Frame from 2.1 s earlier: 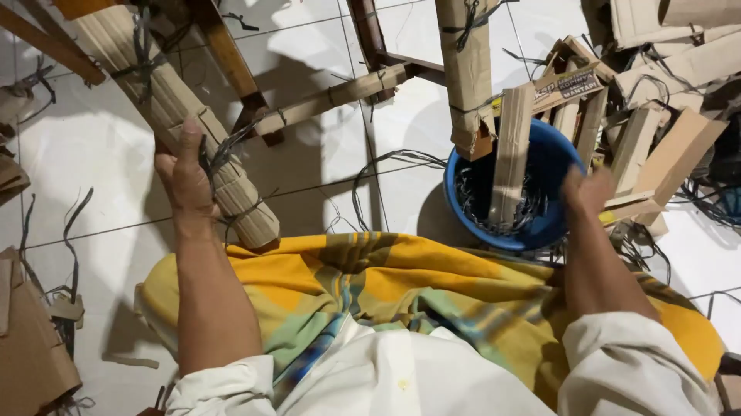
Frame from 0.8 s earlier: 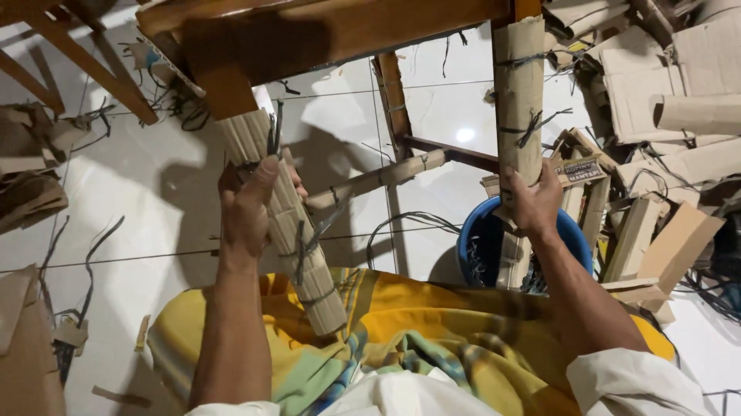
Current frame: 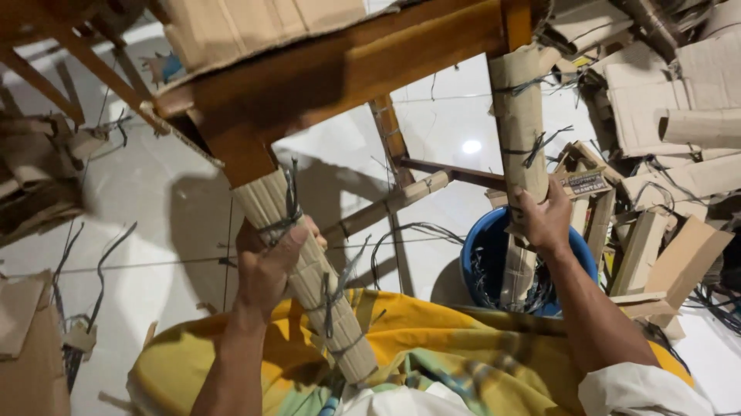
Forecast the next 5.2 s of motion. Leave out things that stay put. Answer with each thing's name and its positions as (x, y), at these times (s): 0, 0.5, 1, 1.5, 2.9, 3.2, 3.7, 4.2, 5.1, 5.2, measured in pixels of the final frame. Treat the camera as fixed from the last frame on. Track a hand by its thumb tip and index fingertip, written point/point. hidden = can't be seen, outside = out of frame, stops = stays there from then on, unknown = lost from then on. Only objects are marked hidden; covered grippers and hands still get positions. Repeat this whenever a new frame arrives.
wooden chair partly wrapped in cardboard: (347, 81) (356, 64) (362, 78) (404, 88) (394, 72) (418, 71) (432, 70) (398, 66) (409, 70) (415, 68)
left hand: (304, 231)/(298, 215) (331, 234)/(318, 210) (409, 209)/(380, 203) (520, 170)/(438, 126) (290, 136)/(271, 128) (335, 143)/(338, 146) (351, 159)/(351, 168) (348, 164)/(353, 173) (371, 161)/(370, 163) (364, 155)/(369, 157)
right hand: (514, 190)/(530, 182) (522, 171)/(530, 160) (544, 148)/(571, 125) (547, 181)/(497, 181) (562, 202)/(563, 148) (616, 162)/(606, 164) (626, 119)/(619, 125) (631, 88)/(628, 110) (651, 89)/(645, 123) (641, 96)/(623, 126)

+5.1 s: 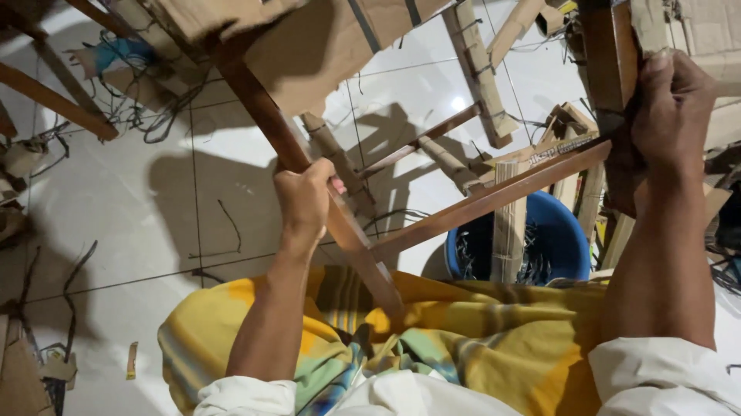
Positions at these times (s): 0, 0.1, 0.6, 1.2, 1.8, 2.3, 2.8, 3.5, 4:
wooden chair partly wrapped in cardboard: (365, 52) (371, 49) (377, 66) (405, 111) (405, 130) (393, 101) stops
long creased cardboard strip: (508, 223) (508, 223) (508, 223) (508, 223) (508, 223) (495, 221) (479, 199) (550, 287) (462, 252)
left hand: (329, 172)/(328, 176) (319, 168)/(325, 171) (316, 177)/(329, 189) (320, 152)/(322, 164) (312, 157)/(235, 162) (378, 204)/(364, 190) (360, 214)/(352, 196) (389, 259)/(381, 237) (335, 230)/(307, 178)
right hand: (659, 52)/(650, 93) (646, 60)/(623, 98) (628, 76)/(621, 111) (649, 127)/(623, 131) (518, 252)/(541, 236) (514, 250)/(521, 243) (501, 255)/(517, 238) (668, 318)/(662, 285) (574, 274)/(593, 293)

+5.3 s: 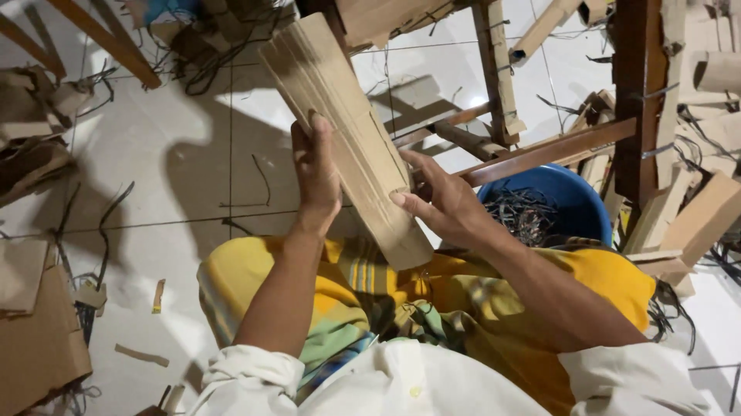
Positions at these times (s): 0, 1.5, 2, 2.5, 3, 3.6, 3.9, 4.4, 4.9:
wooden chair partly wrapped in cardboard: (446, 29) (446, 29) (446, 29) (447, 33) (449, 28) (460, 12) (456, 15) (455, 51) (461, 86)
long creased cardboard strip: (346, 142) (369, 150) (375, 136) (377, 138) (361, 137) (349, 126) (349, 112) (352, 124) (353, 134)
left hand: (319, 117)/(314, 108) (337, 116)/(387, 124) (375, 86)/(360, 82) (365, 98)/(352, 83) (352, 93)/(348, 73) (342, 84)/(343, 69) (343, 59)/(346, 48) (360, 78)/(350, 90) (357, 81)/(340, 90)
right hand: (396, 196)/(400, 146) (402, 232)/(400, 218) (402, 220)/(418, 189) (684, 93)/(659, 133) (669, 111)/(644, 138) (655, 153)/(636, 166) (653, 145)/(631, 168) (655, 145)/(618, 147) (401, 228)/(388, 196)

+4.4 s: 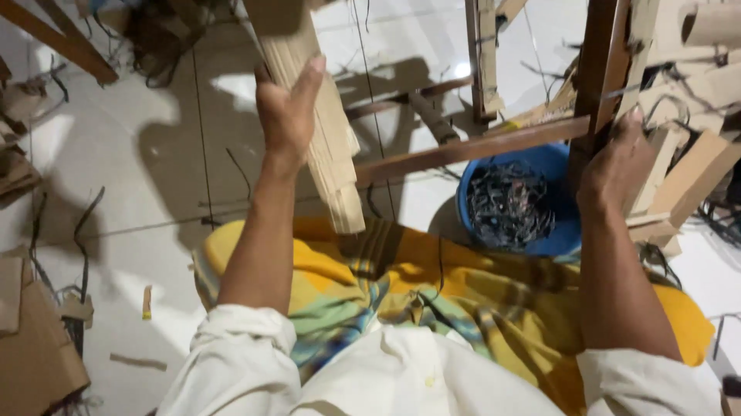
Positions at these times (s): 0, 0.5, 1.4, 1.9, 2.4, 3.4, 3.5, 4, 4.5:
wooden chair partly wrapped in cardboard: (423, 23) (429, 66) (435, 93) stops
long creased cardboard strip: (318, 113) (321, 125) (324, 131) (327, 142) (320, 134) (315, 127) (314, 127) (310, 124) (313, 118)
left hand: (318, 62)/(310, 76) (317, 65)/(299, 77) (336, 113)/(311, 90) (336, 124)/(317, 105) (347, 158)/(324, 132) (337, 157)/(319, 138) (341, 158)/(321, 137) (312, 122)/(336, 108) (311, 116)/(337, 116)
right hand: (641, 113)/(602, 117) (381, 220)/(364, 190) (359, 221)/(361, 206) (361, 220)/(362, 227) (356, 218)/(354, 219) (334, 192)/(343, 164) (333, 192)/(339, 169) (333, 196)/(338, 164) (547, 146)/(535, 137)

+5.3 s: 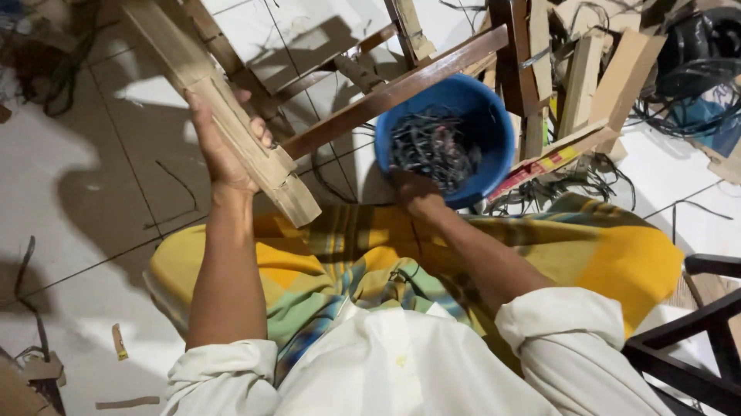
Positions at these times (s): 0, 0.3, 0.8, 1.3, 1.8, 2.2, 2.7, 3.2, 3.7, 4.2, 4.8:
long creased cardboard strip: (223, 113) (223, 107) (228, 108) (224, 113) (230, 112) (225, 106) (233, 105) (233, 108) (222, 110) (213, 100) (225, 110)
blue plastic bucket of ties: (445, 142) (397, 138) (375, 138) stops
short black plastic tie string: hidden hidden hidden hidden (331, 92) (253, 97) (233, 104) (212, 111) (190, 119) (213, 95) (244, 98)
left hand: (183, 101)/(242, 92) (186, 99)/(247, 91) (199, 102)/(254, 97) (192, 105)/(247, 98) (186, 102)/(251, 90) (193, 104)/(257, 108) (223, 111)/(245, 106) (223, 116)/(240, 112) (164, 121)/(191, 131) (232, 109)/(233, 99) (237, 108)/(240, 107)
right hand: (393, 184)/(388, 171) (358, 200)/(361, 195) (383, 155)/(391, 154) (383, 149)/(379, 147) (345, 104)/(330, 99) (261, 104)/(263, 99) (247, 109)/(249, 110) (252, 113)/(243, 108) (252, 111)/(233, 91) (249, 118)/(235, 107) (269, 75)/(245, 52)

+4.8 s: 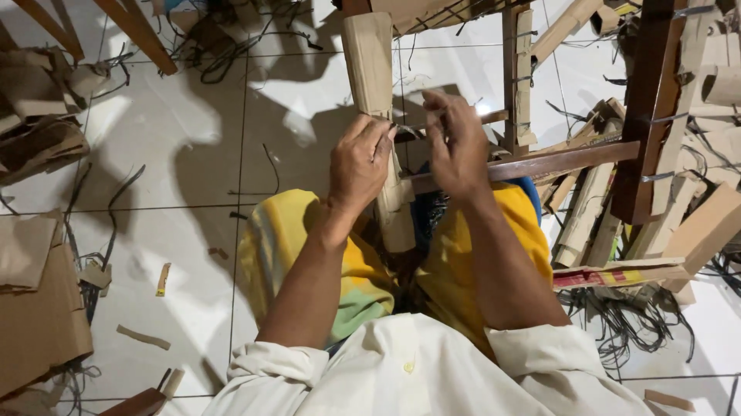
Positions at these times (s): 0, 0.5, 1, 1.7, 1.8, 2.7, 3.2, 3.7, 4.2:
short black plastic tie string: (402, 126) (380, 117) (380, 112) (374, 117) (374, 117) (379, 132) (383, 128) (369, 136) (384, 134)
left hand: (391, 131)/(392, 131) (384, 134)/(391, 129) (378, 118)/(386, 119) (361, 118)/(354, 103) (359, 117)/(350, 103) (367, 134)/(364, 140) (361, 129)/(360, 140) (357, 133)/(360, 147) (358, 135)/(361, 148)
right hand: (432, 117)/(424, 96) (404, 125)/(392, 118) (389, 128)/(384, 115) (384, 129)/(373, 120) (385, 130)/(375, 133) (398, 130)/(391, 130) (413, 127)/(406, 125) (373, 164)/(362, 163) (406, 131)/(395, 142)

